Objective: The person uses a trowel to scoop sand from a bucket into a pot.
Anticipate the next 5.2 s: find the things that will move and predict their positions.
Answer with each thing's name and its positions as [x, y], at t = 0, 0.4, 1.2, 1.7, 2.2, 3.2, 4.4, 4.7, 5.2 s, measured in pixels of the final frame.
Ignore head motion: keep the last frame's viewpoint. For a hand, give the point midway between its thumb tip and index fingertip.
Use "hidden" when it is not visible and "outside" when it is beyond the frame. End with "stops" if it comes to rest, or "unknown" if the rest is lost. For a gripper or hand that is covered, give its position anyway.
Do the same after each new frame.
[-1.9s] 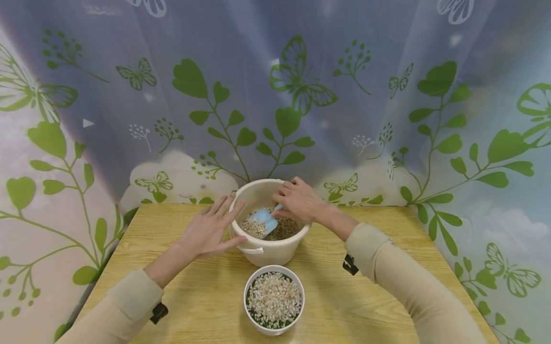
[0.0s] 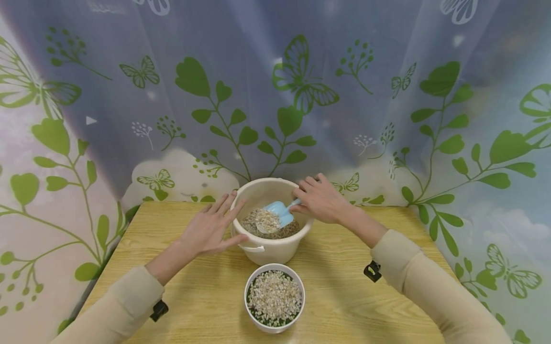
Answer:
light blue plastic trowel: [282, 213] [290, 216] [300, 234] [300, 253] [295, 269] [287, 279] [284, 279] [290, 283] [297, 285]
left hand: [248, 216] [243, 220] [238, 245] [243, 267] [250, 278] [254, 284] stops
right hand: [294, 203] [301, 207] [312, 223] [314, 241] [309, 256] [302, 266] [293, 261] [295, 263] [307, 268]

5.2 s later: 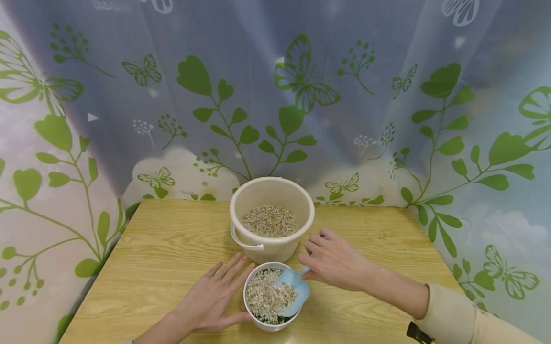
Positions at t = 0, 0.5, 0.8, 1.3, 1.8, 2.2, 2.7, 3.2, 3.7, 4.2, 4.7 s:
light blue plastic trowel: [296, 284] [297, 281] [296, 274] [297, 270] [300, 255] [299, 231] [294, 212] [288, 206] [288, 204] stops
right hand: [306, 267] [307, 263] [307, 257] [309, 251] [314, 241] [313, 222] [306, 205] [300, 200] [294, 196] [292, 194] [295, 189]

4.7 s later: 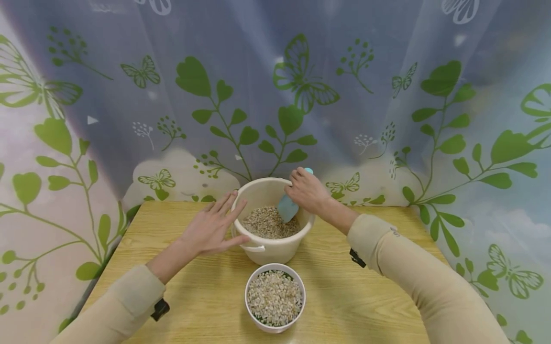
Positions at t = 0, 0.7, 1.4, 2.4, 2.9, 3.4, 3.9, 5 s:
light blue plastic trowel: [291, 202] [288, 201] [285, 206] [269, 217] [265, 219] [265, 218] [271, 216] [288, 215]
right hand: [295, 190] [287, 189] [284, 194] [273, 205] [272, 207] [272, 208] [280, 205] [299, 208]

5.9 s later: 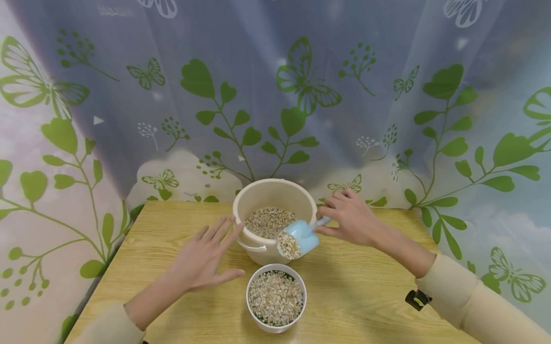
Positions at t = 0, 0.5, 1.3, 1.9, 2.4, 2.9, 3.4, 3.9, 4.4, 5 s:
light blue plastic trowel: [304, 234] [306, 251] [299, 260] [296, 260] [299, 258] [301, 260] [302, 259] [299, 256] [296, 245] [290, 219]
left hand: [246, 243] [248, 263] [256, 283] stops
right hand: [316, 224] [317, 238] [309, 246] [306, 244] [308, 241] [313, 244] [311, 243] [307, 238] [308, 228] [302, 201]

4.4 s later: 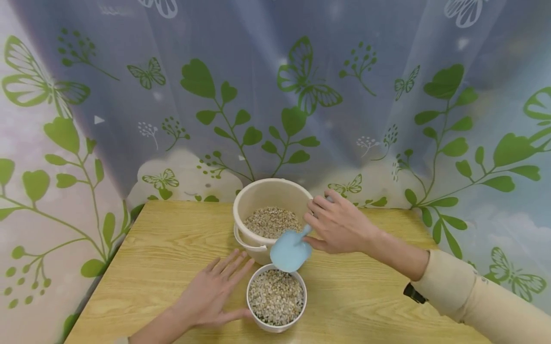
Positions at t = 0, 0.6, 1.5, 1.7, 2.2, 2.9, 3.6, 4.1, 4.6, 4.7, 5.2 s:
light blue plastic trowel: [296, 245] [290, 219] [283, 207] [281, 206] [279, 208] [273, 205] [271, 208] [267, 213] [263, 218] stops
left hand: [255, 279] [244, 245] [244, 222] [245, 219] [248, 215] stops
right hand: [309, 228] [302, 201] [292, 186] [290, 187] [283, 191] [274, 192] [270, 193] [270, 198] [268, 201] [268, 202] [271, 205]

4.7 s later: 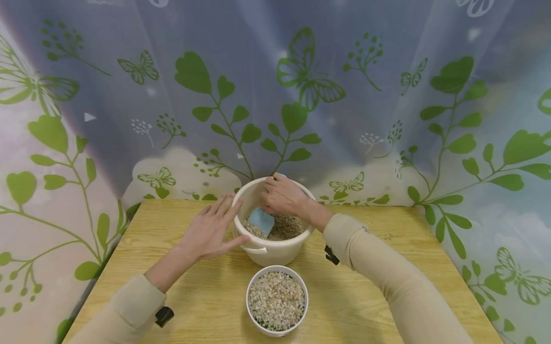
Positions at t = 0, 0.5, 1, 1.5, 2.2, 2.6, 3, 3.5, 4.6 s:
light blue plastic trowel: [263, 220] [264, 221] [270, 218] [274, 214] [281, 212] [285, 211] [291, 215] [297, 221] [308, 258]
right hand: [267, 201] [271, 204] [276, 201] [282, 199] [291, 197] [295, 198] [300, 200] [306, 206] [319, 238]

